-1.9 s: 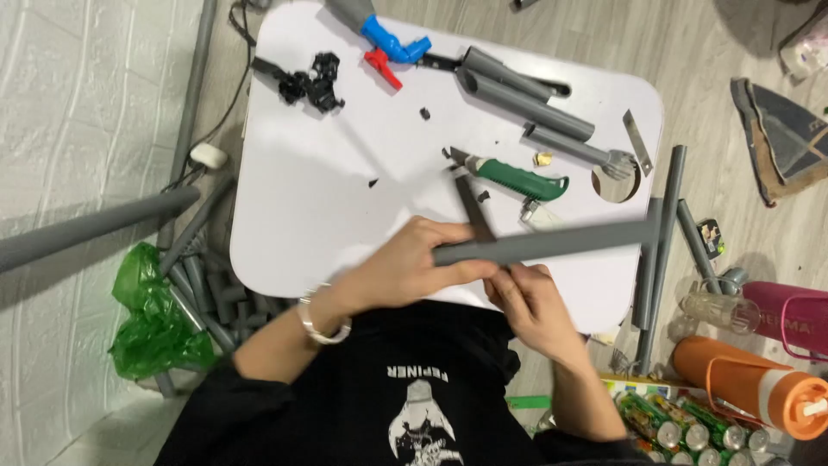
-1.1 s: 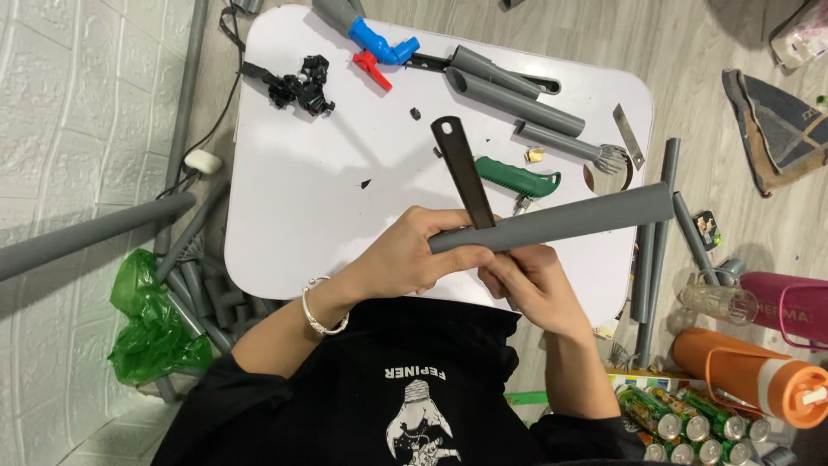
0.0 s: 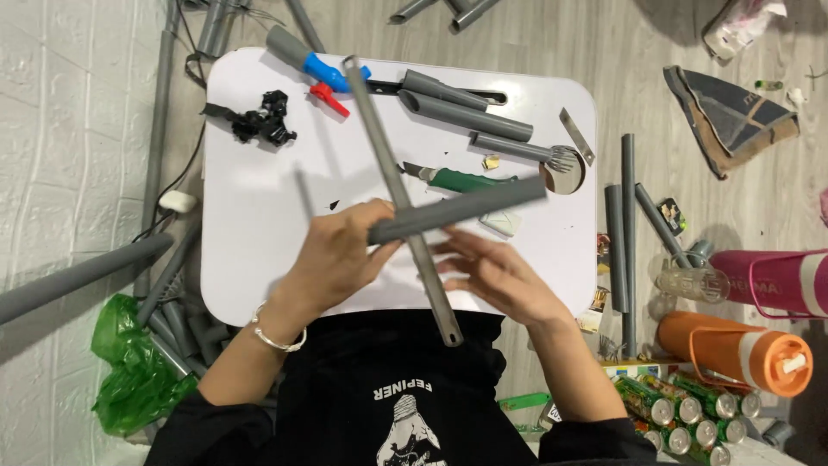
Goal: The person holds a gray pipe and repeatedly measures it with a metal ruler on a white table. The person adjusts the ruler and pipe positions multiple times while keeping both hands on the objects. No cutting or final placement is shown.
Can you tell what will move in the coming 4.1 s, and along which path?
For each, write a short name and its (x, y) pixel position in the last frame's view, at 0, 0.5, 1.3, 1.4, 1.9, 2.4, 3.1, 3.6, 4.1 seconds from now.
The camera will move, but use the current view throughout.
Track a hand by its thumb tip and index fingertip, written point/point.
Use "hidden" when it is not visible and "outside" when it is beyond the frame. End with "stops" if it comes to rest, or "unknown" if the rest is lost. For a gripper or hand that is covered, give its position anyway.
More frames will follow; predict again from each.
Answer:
gray plastic pipe: (457, 211) (451, 218) (385, 167) (404, 175) (414, 189) (454, 219) (463, 196) (457, 217) (415, 170)
long flat metal blade (ruler-like): (402, 207) (400, 193) (416, 264) (428, 270) (436, 267) (430, 252) (433, 225) (420, 237) (415, 248)
left hand: (401, 241)/(392, 218) (412, 257)/(381, 225) (361, 219)/(332, 239) (376, 231)/(343, 247) (374, 227)/(351, 256) (417, 250)/(381, 272) (431, 235)/(397, 264) (424, 248)/(396, 275) (386, 219)/(373, 252)
right hand: (481, 262)/(435, 225) (439, 265)/(416, 269) (443, 297)/(436, 323) (449, 295)/(442, 326) (463, 302)/(462, 333) (454, 288)/(453, 315) (446, 277)/(434, 303) (449, 283)/(444, 311) (441, 292)/(438, 323)

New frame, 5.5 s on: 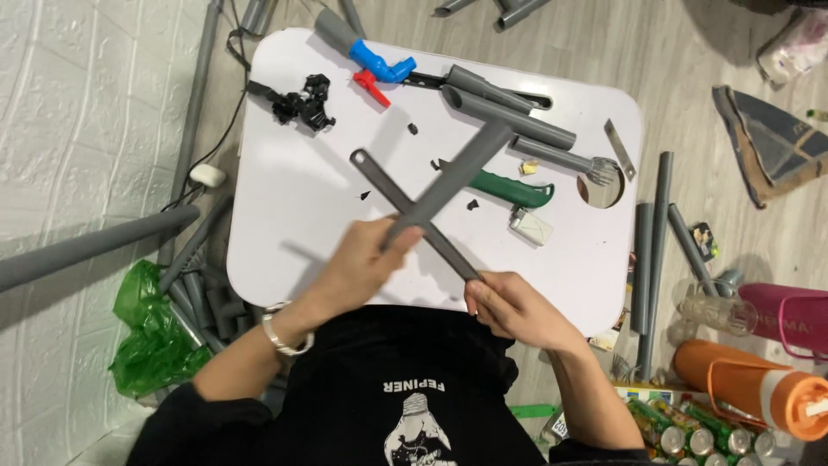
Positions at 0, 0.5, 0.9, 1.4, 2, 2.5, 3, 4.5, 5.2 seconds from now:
gray plastic pipe: (449, 183) (459, 198) (483, 218) (511, 212) (487, 246) (496, 241) (498, 234) (520, 221) (492, 203)
long flat metal blade (ruler-like): (442, 246) (435, 235) (426, 221) (454, 207) (429, 229) (442, 226) (443, 219) (477, 204) (463, 243)
left hand: (422, 233)/(402, 264) (417, 228)/(388, 257) (444, 249)/(422, 276) (437, 213)/(418, 256) (402, 206)/(413, 258) (407, 198)/(418, 245) (418, 194)/(400, 249) (455, 246)/(450, 221) (431, 231)/(425, 210)
right hand: (467, 283)/(470, 314) (469, 277)/(473, 309) (459, 275)/(460, 304) (472, 270)/(462, 297) (450, 290)/(445, 311) (454, 286)/(449, 310) (464, 284)/(457, 313) (481, 270)/(463, 258) (475, 298)/(460, 321)

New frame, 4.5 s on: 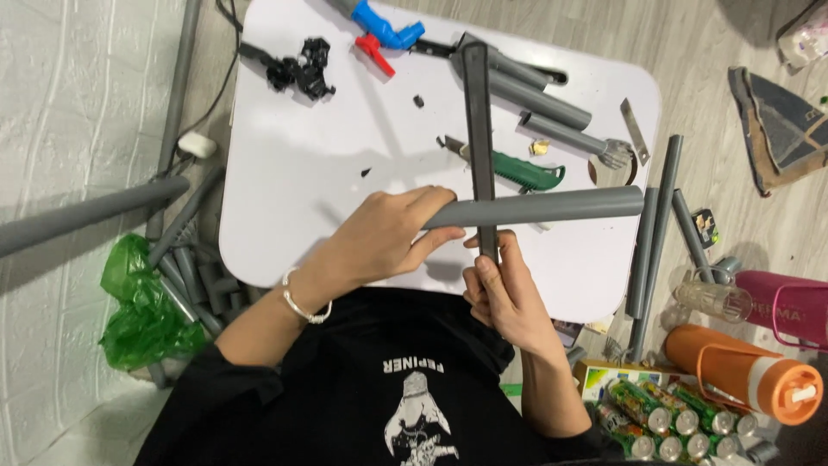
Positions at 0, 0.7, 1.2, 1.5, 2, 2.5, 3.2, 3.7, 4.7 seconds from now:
gray plastic pipe: (530, 208) (501, 188) (493, 188) (499, 205) (461, 153) (440, 141) (485, 200) (461, 158) (450, 134)
long flat metal blade (ruler-like): (484, 188) (467, 228) (461, 213) (458, 203) (455, 231) (437, 230) (450, 210) (448, 216) (451, 233)
left hand: (460, 232)/(456, 205) (435, 216)/(429, 193) (431, 221)/(426, 205) (440, 225)/(433, 207) (406, 191)/(392, 182) (399, 193)/(386, 186) (438, 233)/(428, 221) (415, 203)/(404, 184) (400, 190)/(389, 186)
right hand: (485, 257)/(467, 244) (478, 285)/(462, 308) (473, 268)/(464, 299) (477, 264)/(465, 296) (477, 278)/(470, 307) (457, 279)/(454, 311) (465, 254)/(466, 291) (469, 265)/(469, 300) (469, 275)/(472, 309)

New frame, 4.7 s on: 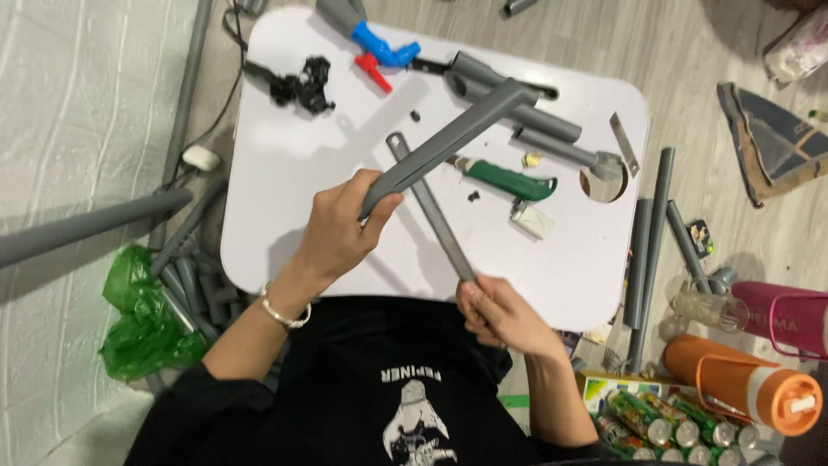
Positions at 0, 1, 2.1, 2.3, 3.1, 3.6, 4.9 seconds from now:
gray plastic pipe: (446, 144) (449, 162) (425, 153) (441, 182) (448, 192) (451, 189) (463, 184)
left hand: (398, 197)/(387, 193) (401, 215)/(388, 210) (383, 209)/(373, 197) (401, 219)/(389, 214) (401, 227)/(390, 213) (412, 229)/(401, 219) (416, 227)/(403, 211)

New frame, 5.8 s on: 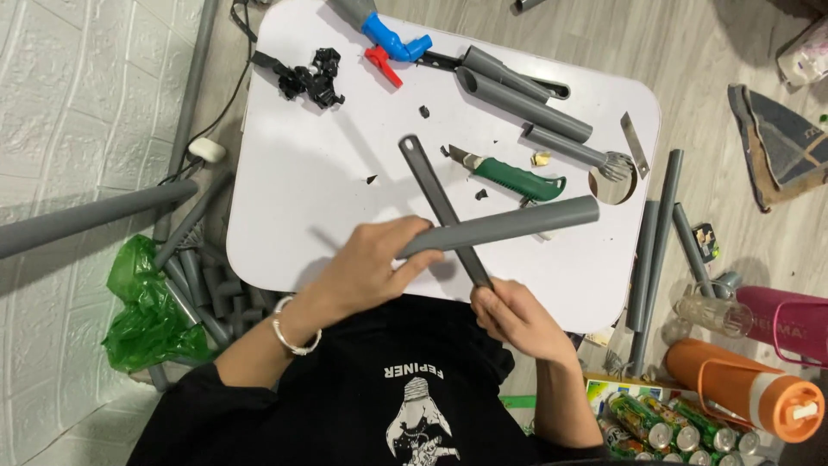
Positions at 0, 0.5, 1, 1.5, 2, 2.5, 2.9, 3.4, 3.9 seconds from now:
gray plastic pipe: (498, 229) (497, 238) (449, 183) (490, 171) (434, 134) (440, 157) (405, 148) (401, 149) (414, 154)
long flat metal blade (ruler-like): (461, 242) (458, 213) (439, 235) (461, 220) (444, 192) (436, 205) (454, 211) (462, 214) (467, 211)
left hand: (441, 254)/(432, 239) (449, 266)/(446, 242) (425, 253)/(408, 248) (466, 252)/(449, 253) (422, 195)/(419, 224) (435, 211)/(430, 243) (402, 203)/(408, 231) (400, 202)/(401, 236) (410, 205)/(410, 235)
right hand: (478, 285)/(483, 320) (477, 263)/(475, 297) (462, 269)/(471, 299) (492, 243)/(500, 207) (472, 210)/(459, 178) (458, 219)/(450, 187) (472, 223)/(467, 193) (482, 225)/(476, 198) (481, 220)/(477, 189)

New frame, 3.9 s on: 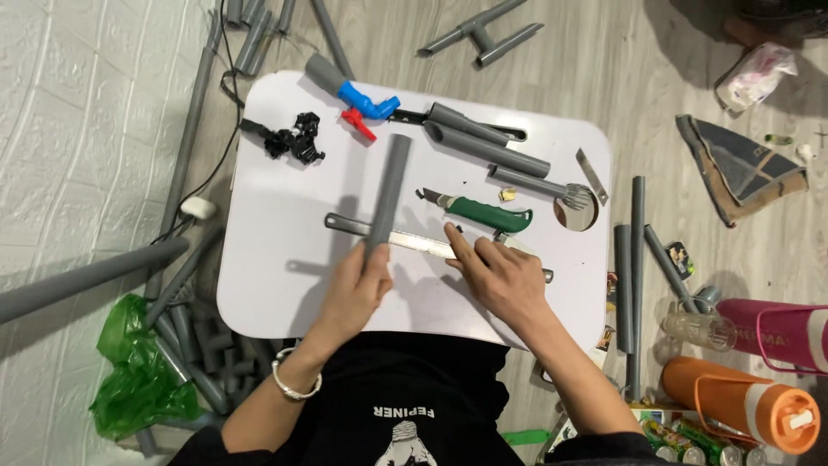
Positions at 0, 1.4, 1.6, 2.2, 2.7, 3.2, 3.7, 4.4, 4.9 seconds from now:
gray plastic pipe: (387, 201) (384, 196) (400, 208) (381, 202) (404, 211) (416, 219) (423, 225) (414, 227) (394, 214)
long flat metal blade (ruler-like): (437, 249) (432, 241) (424, 247) (433, 244) (418, 246) (405, 250) (410, 255) (404, 254) (413, 248)
left hand: (387, 246)/(389, 275) (381, 245)/(384, 271) (392, 265)/(400, 272) (383, 254)/(389, 270) (391, 260)/(401, 275) (409, 263)/(404, 293) (414, 270)/(407, 306) (411, 279)/(403, 303) (386, 266)/(385, 288)
right hand: (451, 255)/(444, 228) (449, 248)/(446, 217) (446, 253)/(441, 230) (443, 252)/(440, 226) (433, 252)/(428, 226) (423, 257)/(422, 234) (430, 261)/(439, 248) (423, 263)/(439, 253) (437, 259)/(446, 246)

